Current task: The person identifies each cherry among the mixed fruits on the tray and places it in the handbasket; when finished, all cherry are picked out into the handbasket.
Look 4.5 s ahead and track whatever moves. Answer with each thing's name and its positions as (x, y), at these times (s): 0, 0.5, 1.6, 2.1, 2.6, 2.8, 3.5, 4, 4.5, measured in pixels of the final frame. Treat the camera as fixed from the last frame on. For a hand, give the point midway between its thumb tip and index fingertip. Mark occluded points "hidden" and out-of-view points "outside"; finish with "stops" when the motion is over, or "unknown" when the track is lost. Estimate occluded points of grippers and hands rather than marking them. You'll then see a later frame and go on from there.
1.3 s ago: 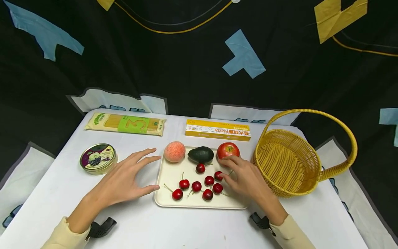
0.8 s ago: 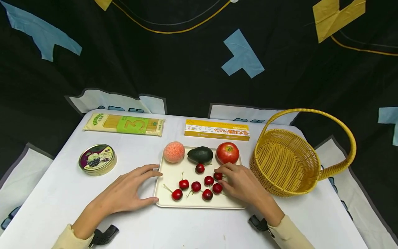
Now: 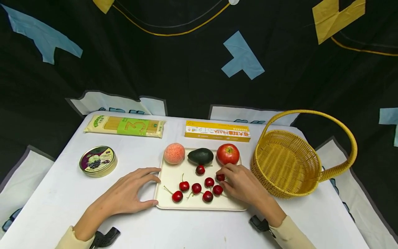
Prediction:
red cherry: (221, 177) (238, 165) (269, 157) stops
right hand: (215, 178) (232, 166) (262, 158) (264, 158) (262, 159) (261, 156) (240, 158) (223, 172) (214, 188)

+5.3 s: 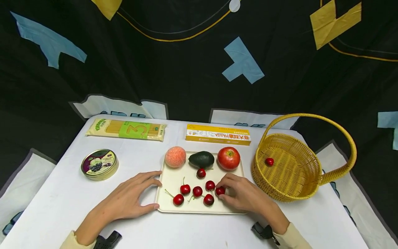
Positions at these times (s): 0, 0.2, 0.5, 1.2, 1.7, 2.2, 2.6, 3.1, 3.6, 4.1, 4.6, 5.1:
red cherry: (220, 191) (224, 185) (237, 173) (265, 160) (269, 161) stops
right hand: (215, 192) (218, 188) (231, 175) (260, 163) (263, 163) (263, 163) (263, 163) (262, 164) (255, 156) (238, 158) (222, 167) (209, 180)

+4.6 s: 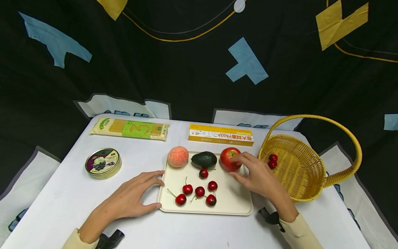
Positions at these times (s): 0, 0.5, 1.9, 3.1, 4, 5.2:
red cherry: (213, 186) (213, 186) (216, 187) (249, 170) (270, 165) (271, 168)
right hand: (225, 168) (211, 180) (209, 188) (243, 172) (263, 165) (264, 168)

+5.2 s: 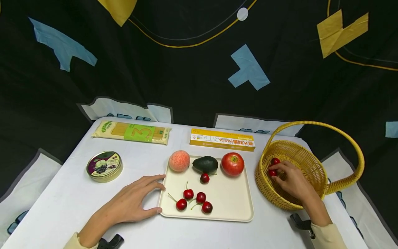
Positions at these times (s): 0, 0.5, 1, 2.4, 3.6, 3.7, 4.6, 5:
red cherry: (207, 207) (207, 207) (207, 207) (207, 207) (209, 209) (209, 209) (231, 191) (248, 183)
right hand: (265, 173) (264, 174) (263, 168) (211, 194) (203, 212) (203, 212) (225, 196) (240, 186)

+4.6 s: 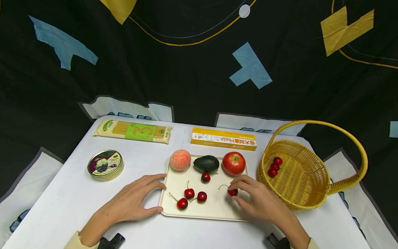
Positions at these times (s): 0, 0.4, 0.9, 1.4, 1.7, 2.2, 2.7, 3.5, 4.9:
red cherry: (233, 191) (249, 182) (265, 175) (274, 173) (274, 174) (272, 177) (271, 178) hidden (271, 177)
right hand: (226, 196) (242, 186) (258, 178) (267, 175) (267, 174) (264, 178) (264, 179) (260, 169) (201, 183)

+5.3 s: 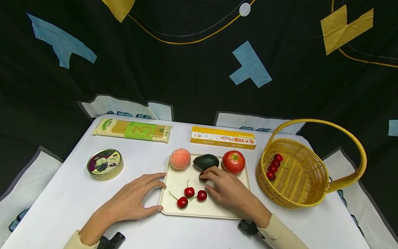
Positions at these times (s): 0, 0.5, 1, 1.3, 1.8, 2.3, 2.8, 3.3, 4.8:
dark red cherry: (204, 178) (207, 183) (218, 177) (229, 173) (248, 167) (263, 164) (274, 163) (285, 164) (287, 163)
right hand: (198, 182) (200, 184) (211, 179) (222, 175) (241, 169) (256, 165) (267, 164) (277, 165) (281, 164)

